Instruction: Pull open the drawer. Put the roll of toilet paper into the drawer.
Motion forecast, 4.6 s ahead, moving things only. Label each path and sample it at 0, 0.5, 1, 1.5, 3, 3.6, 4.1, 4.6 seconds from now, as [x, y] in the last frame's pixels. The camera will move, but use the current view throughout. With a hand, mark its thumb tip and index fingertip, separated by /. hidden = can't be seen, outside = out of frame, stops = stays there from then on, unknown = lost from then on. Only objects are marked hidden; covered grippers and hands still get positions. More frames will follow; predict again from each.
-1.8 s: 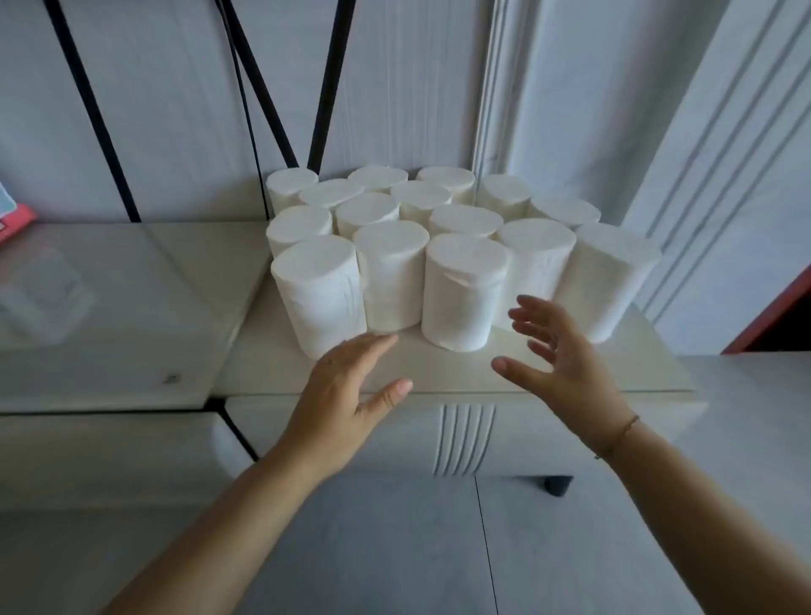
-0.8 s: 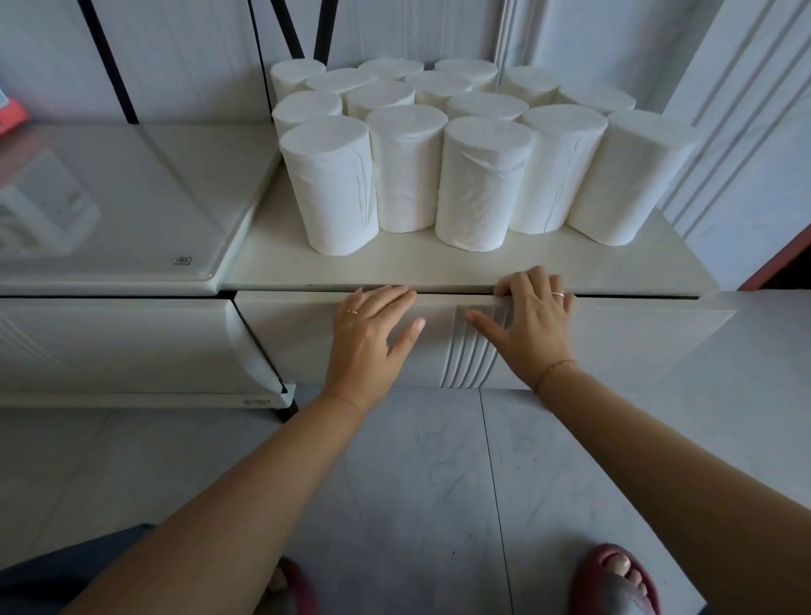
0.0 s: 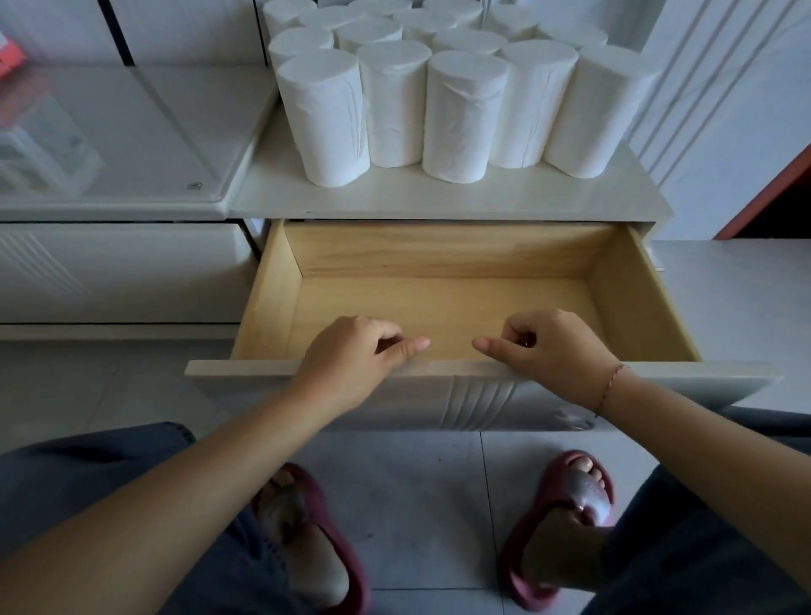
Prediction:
wooden drawer with white front: [466, 323] [469, 343] [435, 339] stops
white toilet paper roll: [324, 118] [324, 118] [324, 118] [314, 118] [340, 277] [311, 267] [313, 260] [313, 260]
white toilet paper roll: [461, 117] [461, 117] [461, 117] [461, 117] [461, 117] [461, 117] [455, 116] [406, 256]
left hand: [431, 336]/[407, 357] [421, 367]/[403, 391] [304, 245]/[301, 235] [307, 240]/[295, 224] [296, 241]/[295, 225] [306, 242]/[304, 226] stops
right hand: [472, 340]/[518, 361] [481, 351]/[511, 389] [346, 186]/[378, 139] [286, 102]/[313, 66] [345, 264]/[361, 273] [385, 190]/[419, 186] [425, 112]/[474, 95] [401, 286]/[390, 233]

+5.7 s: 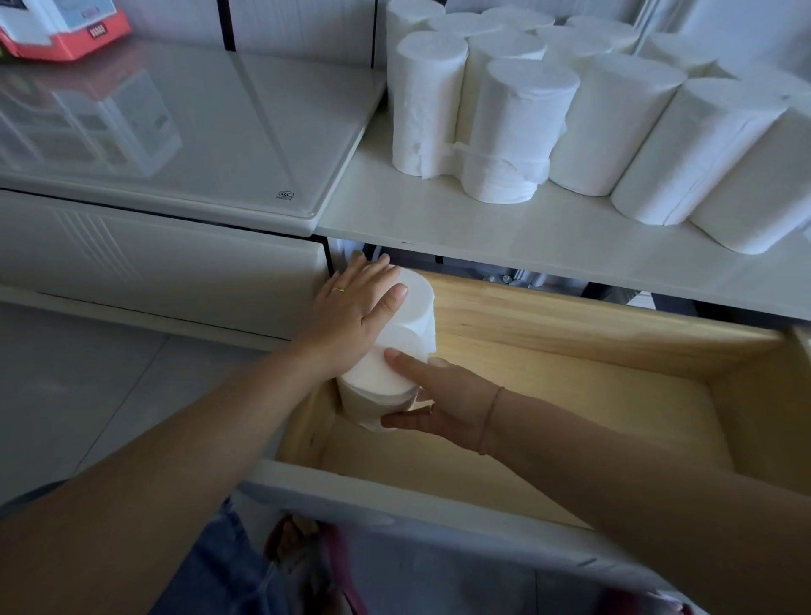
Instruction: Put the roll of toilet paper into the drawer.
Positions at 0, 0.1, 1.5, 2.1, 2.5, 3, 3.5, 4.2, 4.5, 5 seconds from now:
white toilet paper roll: [517, 131] [517, 131] [514, 191] [504, 385] [489, 442] [397, 443] [351, 433] [357, 442] stops
white toilet paper roll: [694, 151] [694, 151] [694, 151] [694, 151] [694, 151] [694, 151] [694, 151] [694, 151] [700, 147] [654, 157]
left hand: [396, 286]/[399, 260] [399, 288]/[400, 260] [399, 289]/[402, 260] [398, 287]/[399, 261] [401, 290]/[396, 262] [400, 291]/[398, 261] [404, 296]/[398, 261] [436, 320]/[431, 268] [450, 317]/[442, 266] [453, 321]/[442, 268]
right hand: [381, 354]/[383, 361] [378, 352]/[378, 359] [492, 235]/[491, 176] [512, 441]/[494, 362] [507, 436]/[476, 421] [393, 436]/[390, 433] [336, 430]/[352, 439] [605, 201]/[653, 178] [646, 173]/[737, 154] [607, 170]/[670, 142]

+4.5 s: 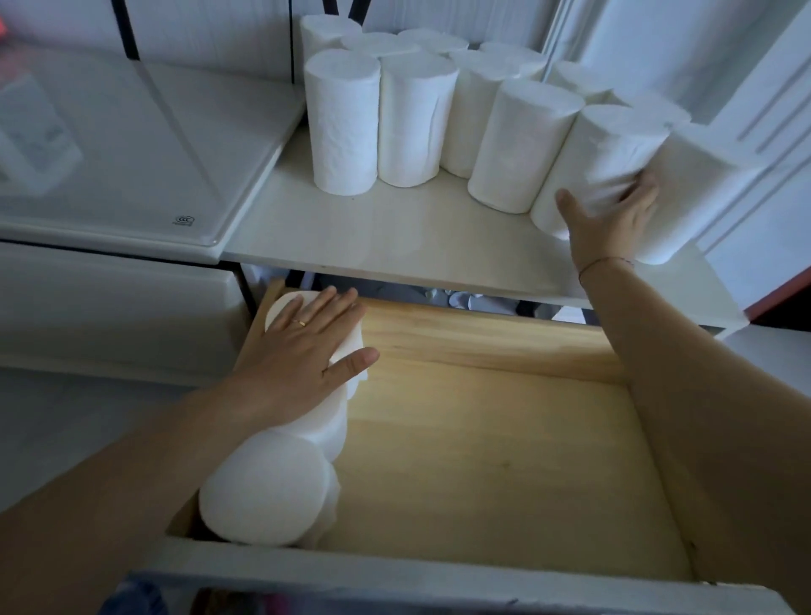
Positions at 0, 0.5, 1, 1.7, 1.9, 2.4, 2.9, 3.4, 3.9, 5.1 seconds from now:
white toilet paper roll: [599, 169] [560, 178] [482, 358] [446, 387] [414, 360] [401, 357] [411, 346] stops
white toilet paper roll: [522, 146] [522, 146] [522, 146] [522, 146] [522, 146] [522, 146] [522, 146] [506, 160] [550, 373] [395, 427]
left hand: [368, 347]/[365, 290] [372, 350]/[365, 292] [374, 350]/[367, 291] [373, 351]/[366, 290] [374, 351]/[364, 287] [372, 350]/[371, 290] [396, 350]/[391, 289] [396, 348]/[391, 289] [396, 355]/[394, 294] [401, 365]/[401, 303]
right hand: [556, 192]/[633, 175] [519, 191]/[574, 164] [458, 409]/[462, 334] [454, 366]/[459, 398] [430, 355]/[403, 393] [396, 352]/[407, 372] [487, 131]/[542, 74] [493, 139]/[521, 106] [529, 407]/[542, 339] [413, 396]/[412, 396]

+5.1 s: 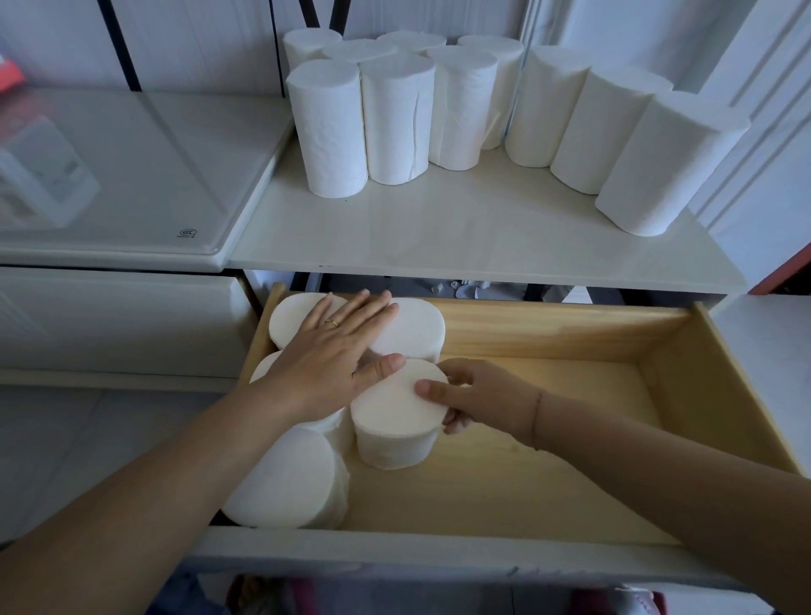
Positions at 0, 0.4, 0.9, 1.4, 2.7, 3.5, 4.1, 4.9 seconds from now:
white toilet paper roll: [669, 164] [669, 164] [669, 164] [609, 199] [481, 486] [391, 478] stops
white toilet paper roll: [329, 128] [329, 128] [329, 128] [329, 128] [329, 128] [329, 128] [316, 123] [339, 161]
left hand: [398, 352]/[396, 294] [402, 353]/[398, 292] [426, 355]/[425, 289] [432, 356]/[429, 290] [426, 363]/[425, 299] [365, 292]/[349, 240] [333, 274]/[316, 228] [340, 284]/[323, 233]
right hand: [413, 382]/[414, 383] [431, 340]/[460, 347] [658, 156]/[768, 97] [612, 185]/[654, 138] [502, 473]/[477, 452] [405, 252]/[428, 260] [282, 139]/[354, 95] [319, 161]/[362, 126]

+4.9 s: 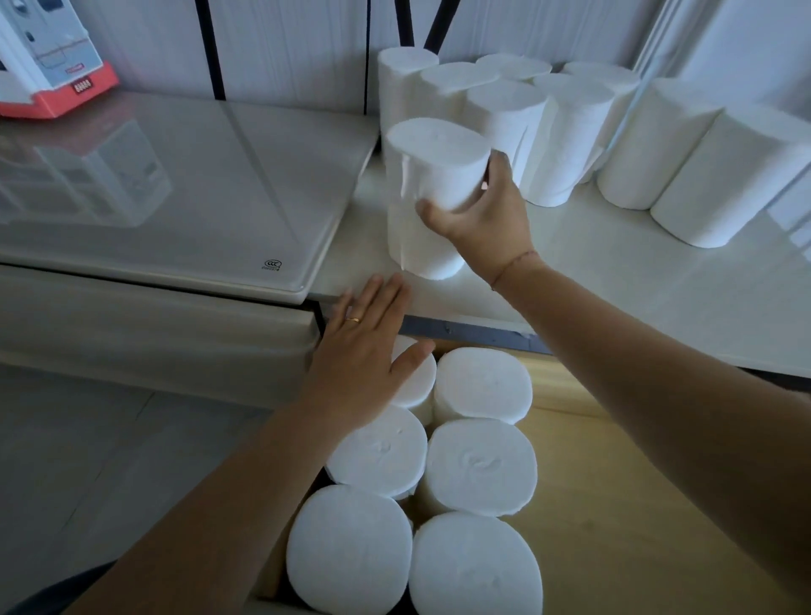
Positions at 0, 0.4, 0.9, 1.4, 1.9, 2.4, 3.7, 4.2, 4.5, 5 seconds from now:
white toilet paper roll: [433, 198] [648, 337] [620, 453] [599, 438] [569, 421] [577, 409] stops
white toilet paper roll: [732, 175] [732, 175] [732, 175] [732, 175] [732, 175] [732, 175] [679, 463] [647, 519] [572, 496] [580, 490]
left hand: [426, 336]/[407, 274] [498, 389]/[477, 312] [545, 467]/[527, 373] [539, 464]/[534, 376] [565, 443]/[554, 356] [619, 371]/[600, 306] [597, 454]/[580, 368] [598, 454]/[581, 370] [593, 452]/[579, 367] [603, 377]/[584, 299]
right hand: [416, 199]/[461, 162] [661, 381]/[657, 282] [639, 498]/[625, 408] [614, 426]/[594, 425] [598, 387]/[602, 414] [715, 194]/[782, 183] [687, 519]/[682, 415] [702, 529]/[651, 488] [619, 495]/[586, 489] [669, 290]/[684, 315]

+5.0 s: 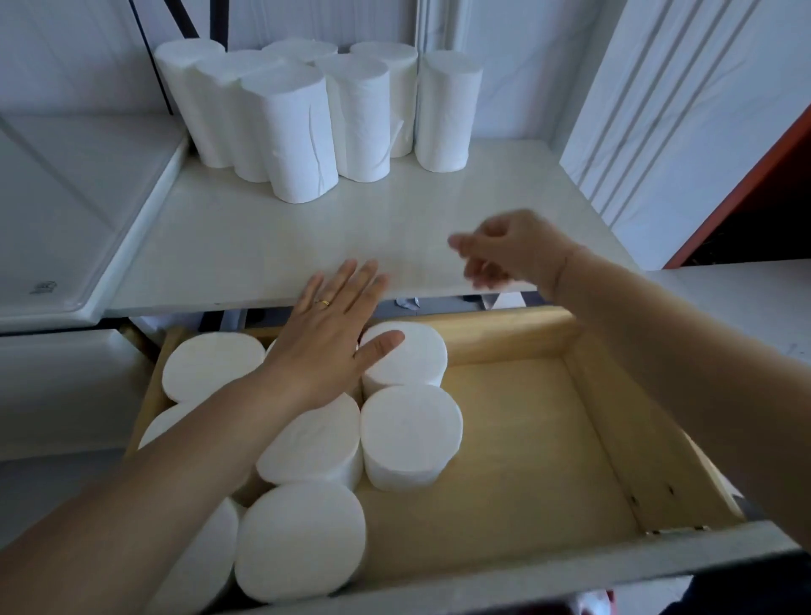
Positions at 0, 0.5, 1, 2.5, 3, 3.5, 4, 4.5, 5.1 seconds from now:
white toilet paper roll: [446, 112] [446, 112] [448, 126] [518, 416] [430, 501] [434, 513] stops
white toilet paper roll: [293, 133] [293, 133] [293, 133] [293, 133] [293, 133] [293, 133] [293, 134] [279, 146] [425, 226]
left hand: [395, 328]/[383, 262] [404, 255]/[393, 216] [402, 261]/[392, 224] [434, 420]/[429, 344] [432, 417]/[426, 342] [361, 340]/[345, 275] [281, 270]/[267, 225] [280, 273]/[272, 231] [357, 336]/[343, 274]
right hand: [446, 240]/[464, 259] [431, 130]/[478, 110] [436, 129]/[467, 121] [557, 410]/[522, 385] [461, 508]/[446, 499] [396, 321]/[427, 331] [275, 164]/[326, 125] [252, 167]/[300, 123] [413, 268]/[425, 218]

